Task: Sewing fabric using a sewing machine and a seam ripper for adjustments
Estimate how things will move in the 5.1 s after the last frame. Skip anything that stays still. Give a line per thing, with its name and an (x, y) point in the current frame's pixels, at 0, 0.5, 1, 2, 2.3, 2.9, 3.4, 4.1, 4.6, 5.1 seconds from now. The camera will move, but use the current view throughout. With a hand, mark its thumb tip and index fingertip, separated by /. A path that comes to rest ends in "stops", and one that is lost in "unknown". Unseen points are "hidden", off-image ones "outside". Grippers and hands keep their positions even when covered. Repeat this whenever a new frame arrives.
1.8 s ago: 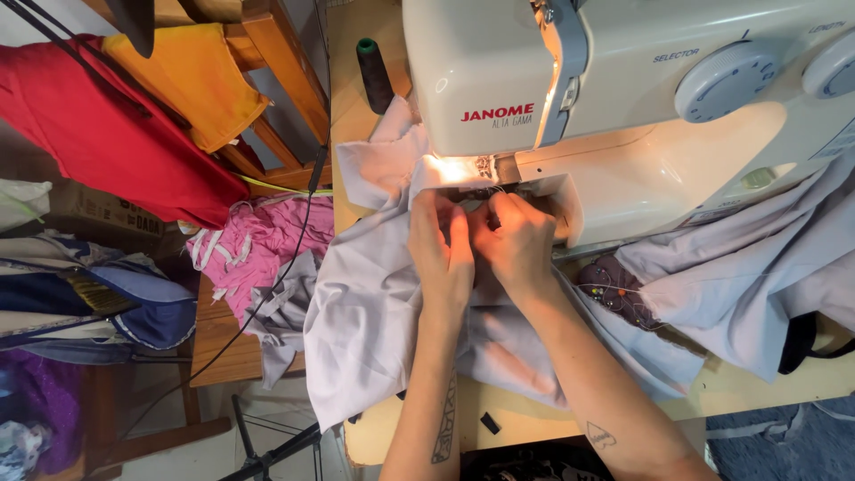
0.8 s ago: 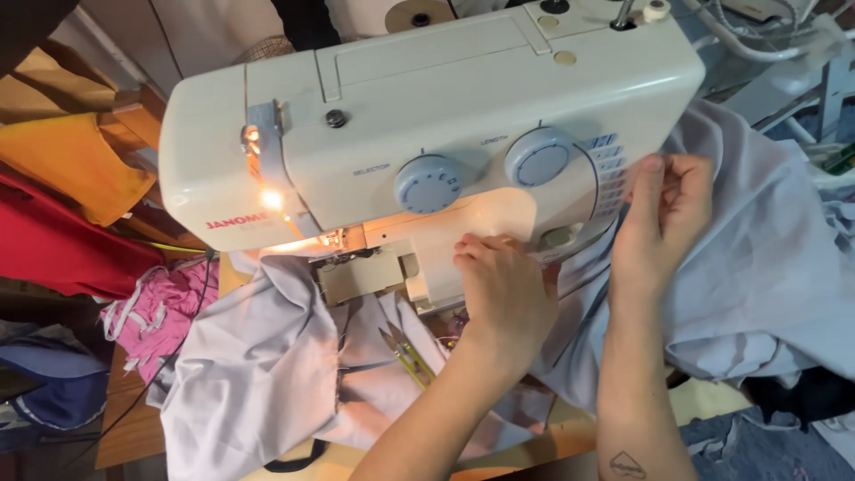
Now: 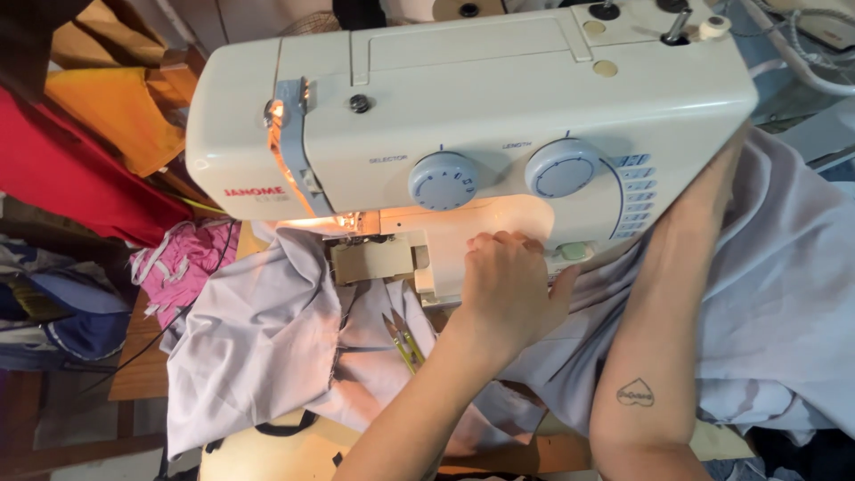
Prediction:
pale lavender fabric: (267, 334) (267, 334) (267, 334) (255, 337) (250, 335) (244, 332) (244, 334) (244, 335) (251, 328) (252, 328)
metal bobbin case: hidden hidden hidden hidden hidden (339, 252) (344, 262) (358, 318) hidden hidden
left hand: (578, 274)/(518, 257) (565, 290)/(514, 261) (540, 300)/(508, 262) (285, 243)/(283, 233) (279, 237)/(277, 230) (274, 235)/(269, 230) (269, 236)/(267, 232) (269, 237)/(268, 234) (266, 236)/(266, 225) (313, 261)/(302, 253)

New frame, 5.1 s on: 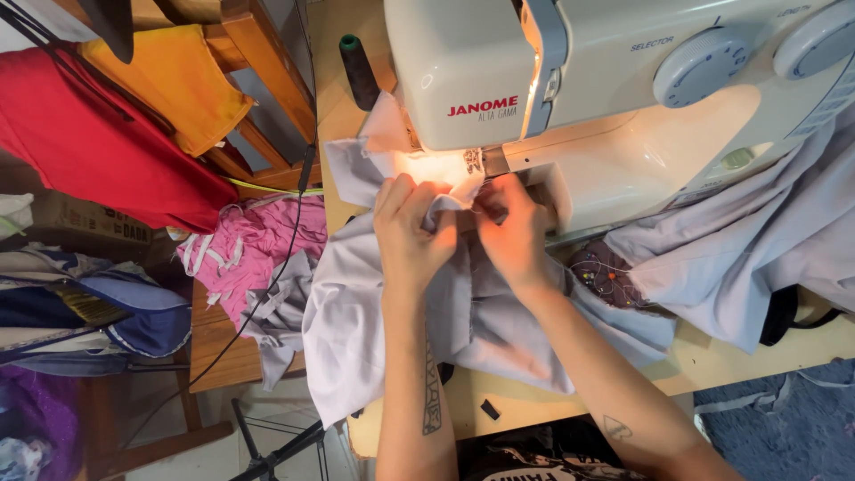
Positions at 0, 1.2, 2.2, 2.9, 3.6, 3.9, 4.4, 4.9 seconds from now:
left hand: (451, 206)/(445, 198) (433, 203)/(432, 189) (414, 188)/(428, 177) (420, 183)/(430, 180) (419, 184)/(430, 184) (419, 182)/(430, 185) (419, 179)/(430, 186) (406, 173)/(403, 169)
right hand: (473, 204)/(483, 196) (530, 142)/(531, 140) (468, 197)/(480, 199) (474, 201)/(488, 201) (477, 189)/(485, 189) (477, 192)/(490, 188) (479, 185)/(492, 187) (476, 191)/(486, 186)

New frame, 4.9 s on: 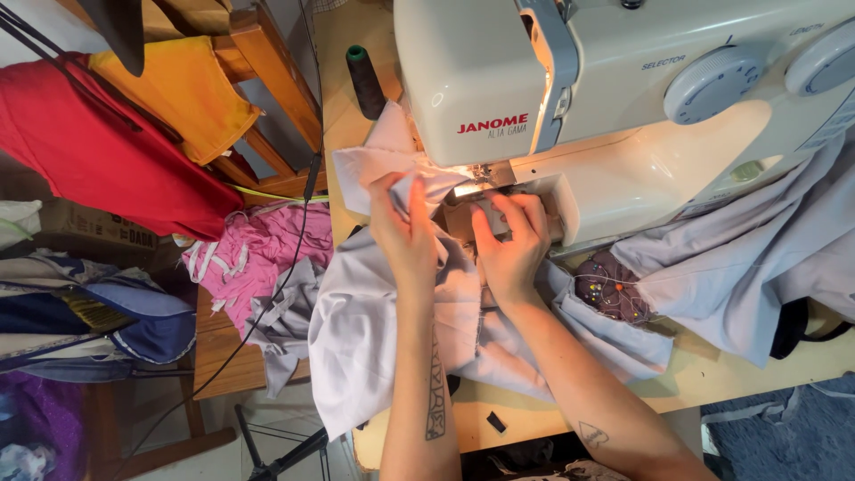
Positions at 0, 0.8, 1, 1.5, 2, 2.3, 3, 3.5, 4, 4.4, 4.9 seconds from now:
left hand: (409, 185)/(406, 181) (469, 227)/(470, 206) (469, 225)/(468, 211) (463, 221)/(461, 212) (472, 212)/(461, 210) (482, 211)/(467, 221) (488, 249)/(474, 255) (493, 281)/(477, 278) (496, 270)/(472, 270) (449, 211)/(460, 179) (380, 218)/(404, 206)
right hand: (479, 203)/(489, 197) (490, 210)/(488, 203) (491, 213)/(486, 198) (498, 211)/(488, 193) (493, 199)/(493, 213) (489, 204)/(492, 210) (492, 232)/(488, 233) (519, 244)/(518, 241) (528, 245)/(522, 244) (511, 223)/(507, 218) (525, 153)/(514, 139)

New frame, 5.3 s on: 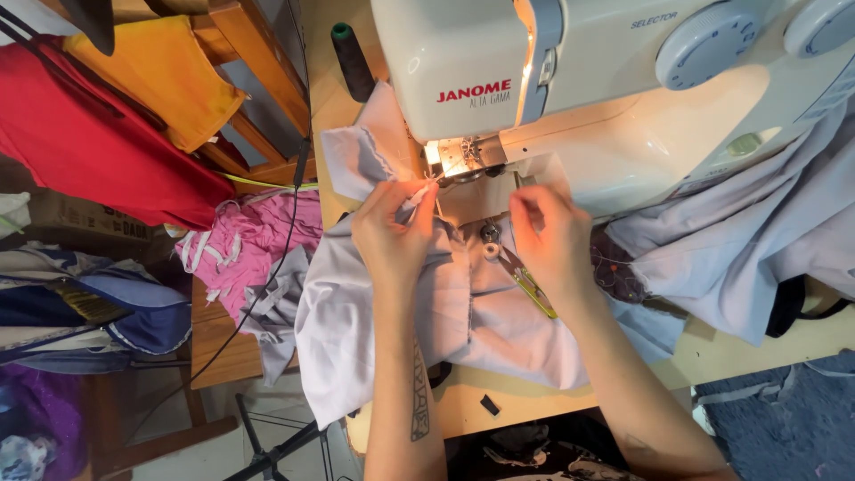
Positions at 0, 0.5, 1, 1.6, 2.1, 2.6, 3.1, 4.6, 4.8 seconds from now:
yellow thread snips: (528, 283) (529, 267) (478, 209) (455, 196) (456, 197) (512, 216) (517, 224) (536, 201) (539, 200)
left hand: (434, 186)/(427, 187) (420, 193)/(421, 210) (427, 205)/(419, 232) (431, 217)/(413, 241) (430, 222)/(413, 244) (453, 208)/(453, 217) (473, 220)/(472, 224) (467, 218)/(469, 200) (469, 217)/(470, 196)
right hand: (516, 201)/(516, 201) (539, 266)/(549, 276) (486, 211)/(479, 217) (457, 204)/(473, 217) (458, 206)/(476, 223) (490, 193)/(483, 197) (471, 208)/(481, 212) (503, 189)/(506, 203) (511, 182)/(512, 196)

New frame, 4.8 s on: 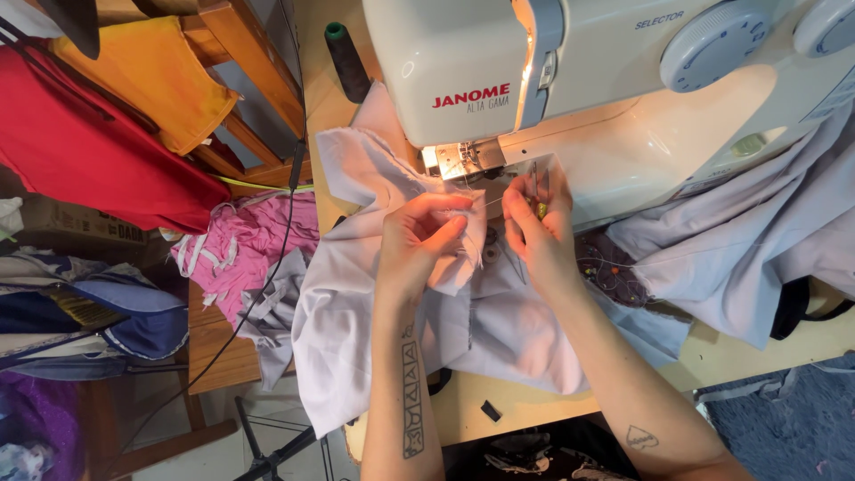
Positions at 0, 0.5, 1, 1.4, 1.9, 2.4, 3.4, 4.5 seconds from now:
yellow thread snips: (540, 202) (497, 235) (492, 223) (497, 223) (500, 225) (499, 223) (512, 227) (519, 205)
left hand: (468, 220)/(469, 199) (462, 217)/(450, 191) (468, 223)/(456, 190) (474, 225)/(462, 191) (481, 228)/(468, 191) (477, 225)/(459, 190) (445, 189)/(426, 172) (420, 204)/(408, 181)
right hand: (511, 184)/(511, 199) (472, 227)/(483, 238) (472, 214)/(483, 223) (477, 209)/(486, 227) (475, 210)/(488, 227) (477, 212)/(485, 223) (473, 218)/(482, 224) (494, 209)/(497, 212)

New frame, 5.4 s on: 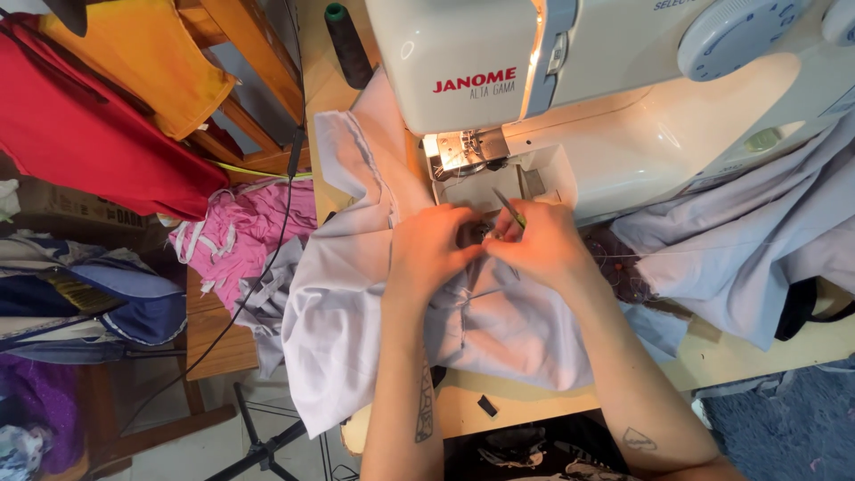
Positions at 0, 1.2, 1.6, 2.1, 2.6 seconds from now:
yellow thread snips: (516, 218) (519, 221) (517, 206) stops
metal bobbin case: (478, 232) (476, 215) (467, 217) (481, 210) (474, 210)
left hand: (482, 250)/(477, 223) (487, 236)/(472, 204) (483, 233)/(463, 206) (480, 219)/(480, 206) (464, 201)/(460, 209)
right hand: (487, 239)/(503, 236) (497, 200)/(495, 219) (477, 215)/(479, 232) (470, 225)/(484, 218) (468, 226)/(481, 210)

